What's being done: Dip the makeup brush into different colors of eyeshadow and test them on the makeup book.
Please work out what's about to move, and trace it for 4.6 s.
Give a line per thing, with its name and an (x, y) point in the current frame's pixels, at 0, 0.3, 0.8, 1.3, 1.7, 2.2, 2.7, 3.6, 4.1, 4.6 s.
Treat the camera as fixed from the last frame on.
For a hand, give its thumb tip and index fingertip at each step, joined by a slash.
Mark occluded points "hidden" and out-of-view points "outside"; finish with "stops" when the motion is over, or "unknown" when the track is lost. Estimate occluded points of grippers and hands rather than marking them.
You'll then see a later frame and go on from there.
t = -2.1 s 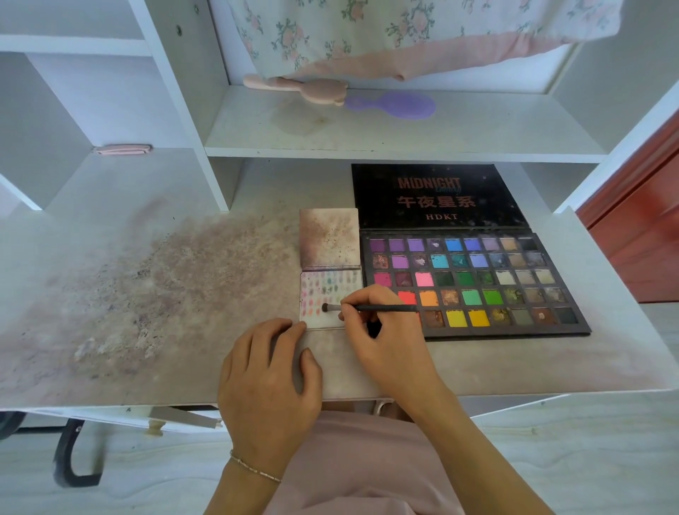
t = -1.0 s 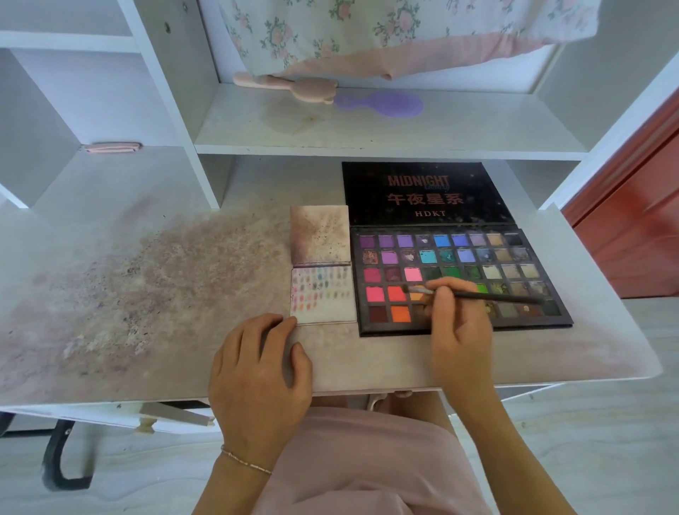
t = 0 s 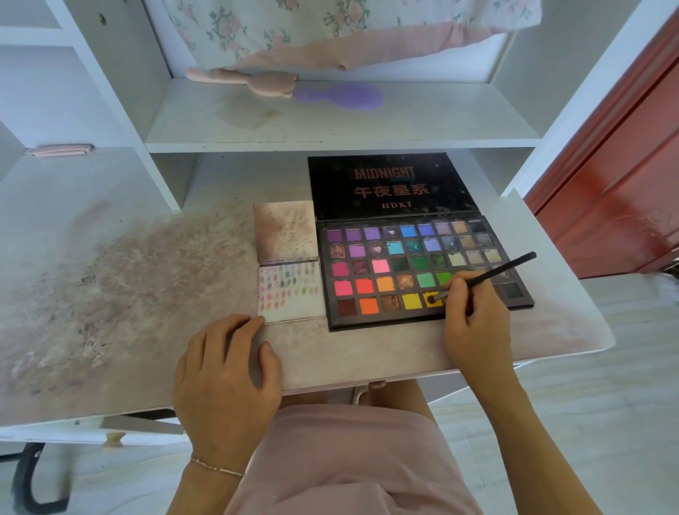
black makeup brush: (483, 277) (493, 278) (366, 291) (338, 290) (335, 289) (336, 292) (346, 284) (519, 281) (504, 285) (507, 284)
right hand: (450, 279)/(444, 292) (457, 277)/(448, 289) (332, 289)/(331, 293) (306, 290)/(306, 290) (305, 289)/(305, 291) (306, 292)/(305, 294) (316, 281)/(311, 278) (488, 274)/(478, 282) (473, 281)/(463, 283) (477, 280)/(469, 282)

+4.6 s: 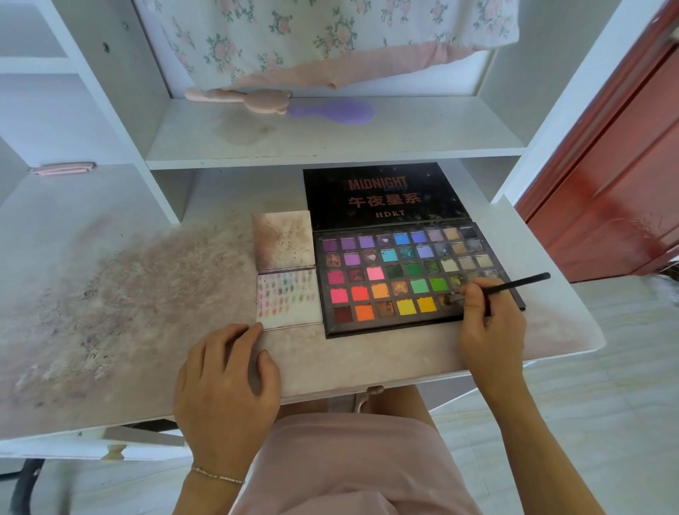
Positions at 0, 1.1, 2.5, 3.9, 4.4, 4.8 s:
black makeup brush: (498, 288) (335, 287) (335, 290) (524, 285) (493, 285) (377, 285)
left hand: (258, 347)/(254, 327) (260, 349)/(254, 331) (259, 350)/(255, 330) (324, 336)/(316, 320) (323, 337)/(316, 321) (302, 340)/(297, 325)
right hand: (468, 285)/(461, 287) (306, 288)/(306, 291) (307, 291)/(307, 294) (496, 282)/(488, 285) (462, 282)/(451, 290) (350, 282)/(345, 292)

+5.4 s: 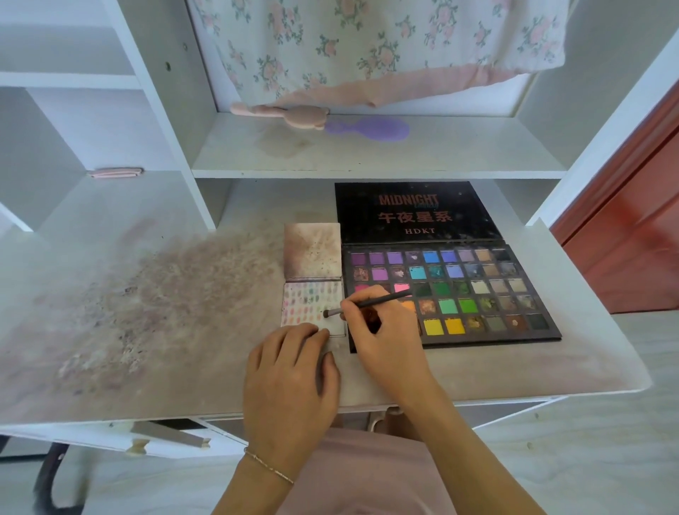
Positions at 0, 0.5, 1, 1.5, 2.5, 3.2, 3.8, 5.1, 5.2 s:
black makeup brush: (368, 303) (367, 304) (367, 303) (439, 301) (569, 309) (546, 313) (377, 305) (371, 307) (371, 307)
right hand: (340, 301)/(340, 305) (340, 303)/(339, 305) (341, 302)/(338, 303) (410, 290)/(399, 293) (543, 304)/(529, 305) (513, 307)/(500, 310) (350, 298)/(343, 300) (346, 306)/(341, 304) (346, 306)/(341, 304)

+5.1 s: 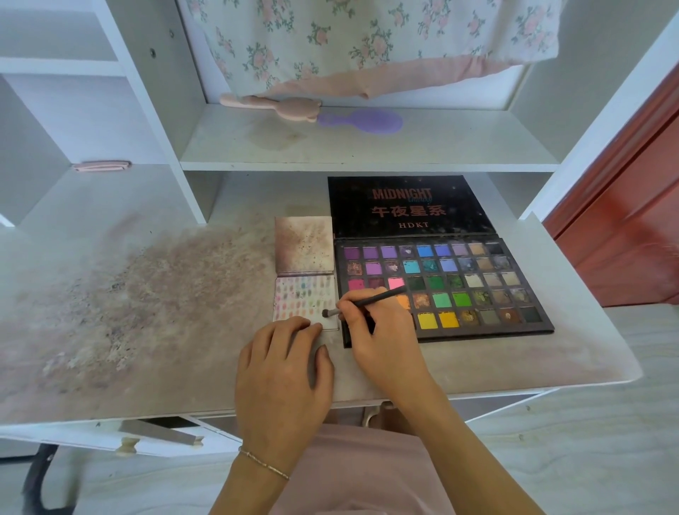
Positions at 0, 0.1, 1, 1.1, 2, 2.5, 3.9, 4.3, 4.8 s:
black makeup brush: (365, 302) (365, 301) (560, 306) (581, 308) (602, 330) (478, 314) (381, 305) (417, 281) (411, 280)
left hand: (318, 346)/(314, 330) (319, 346)/(315, 330) (321, 346)/(313, 331) (319, 345)/(313, 331) (319, 346)/(310, 330) (319, 345)/(312, 330) (322, 347)/(315, 332) (302, 327)/(294, 298) (283, 207)/(286, 201)
right hand: (340, 301)/(335, 298) (340, 301)/(335, 299) (531, 295)/(515, 292) (554, 297)/(537, 294) (569, 321)/(553, 316) (446, 308)/(442, 307) (357, 306)/(350, 305) (401, 277)/(388, 293) (393, 279)/(386, 304)

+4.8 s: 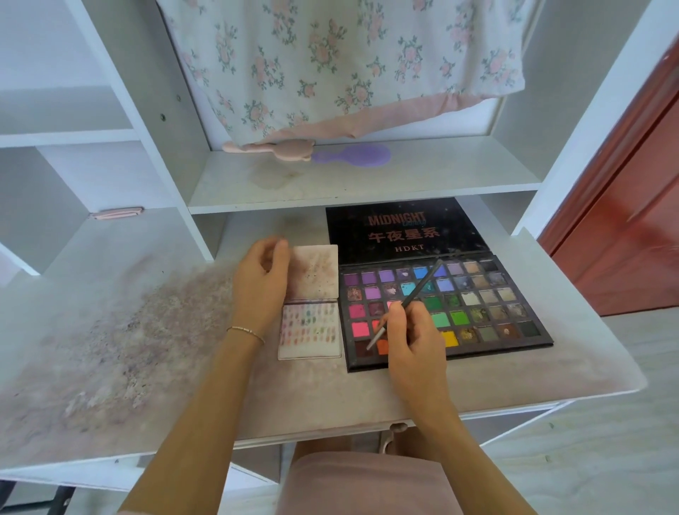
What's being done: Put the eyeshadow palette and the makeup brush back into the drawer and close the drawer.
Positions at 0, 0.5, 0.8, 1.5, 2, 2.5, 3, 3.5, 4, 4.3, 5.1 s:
black makeup brush: (405, 303) (387, 298) (295, 300) (265, 288) stops
black Midnight eyeshadow palette: (424, 280) (424, 280) (424, 280) (425, 276) (426, 304) (415, 339) (408, 347) (408, 312) (410, 315) (401, 315) (399, 274)
small makeup swatch book: (310, 302) (306, 334) (246, 315) (229, 290) (222, 276) stops
left hand: (283, 241)/(286, 235) (315, 361)/(313, 348) (264, 331)/(264, 299) (244, 298)/(238, 272) (281, 294)/(282, 271) (338, 291)/(323, 268) (335, 290)/(327, 265) (314, 225)/(300, 208) (316, 271)/(321, 266) (333, 371)/(335, 345) (351, 391)/(351, 366)
right hand: (390, 303)/(384, 327) (373, 305)/(362, 309) (283, 292)/(283, 272) (331, 264)/(330, 243) (352, 293)/(355, 269) (449, 269)/(453, 262) (479, 260)/(475, 255) (481, 222)/(489, 211) (504, 250)/(498, 238) (449, 351)/(448, 307) (440, 384)/(428, 357)

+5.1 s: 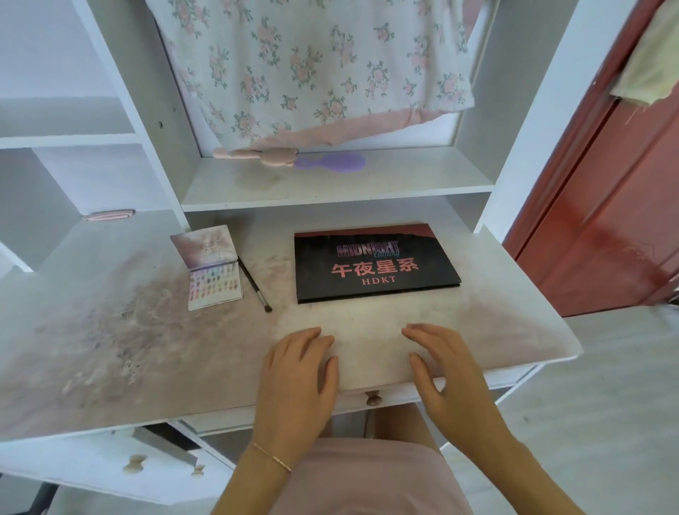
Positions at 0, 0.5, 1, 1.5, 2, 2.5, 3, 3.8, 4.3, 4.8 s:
black Midnight eyeshadow palette: (375, 263) (375, 263) (375, 263) (375, 263) (375, 263) (375, 263) (376, 277) (403, 420) (390, 459) (381, 480)
white vanity drawer with knob: (372, 396) (368, 399) (385, 465) (387, 486) outside outside stops
left hand: (330, 366)/(330, 344) (324, 378)/(323, 364) (320, 375)/(321, 356) (322, 375)/(322, 354) (321, 377)/(321, 356) (323, 379)/(321, 360) (320, 379)/(317, 348) (311, 405)/(292, 406) (286, 412)/(289, 404) (272, 437)/(277, 455)
right hand: (405, 351)/(396, 329) (364, 386)/(373, 401) (382, 480)/(395, 514) (419, 450)/(426, 439) outside (424, 389)/(411, 372) (370, 307)/(371, 277) (457, 394)/(496, 379) (483, 391)/(480, 386) (441, 393)/(437, 410)

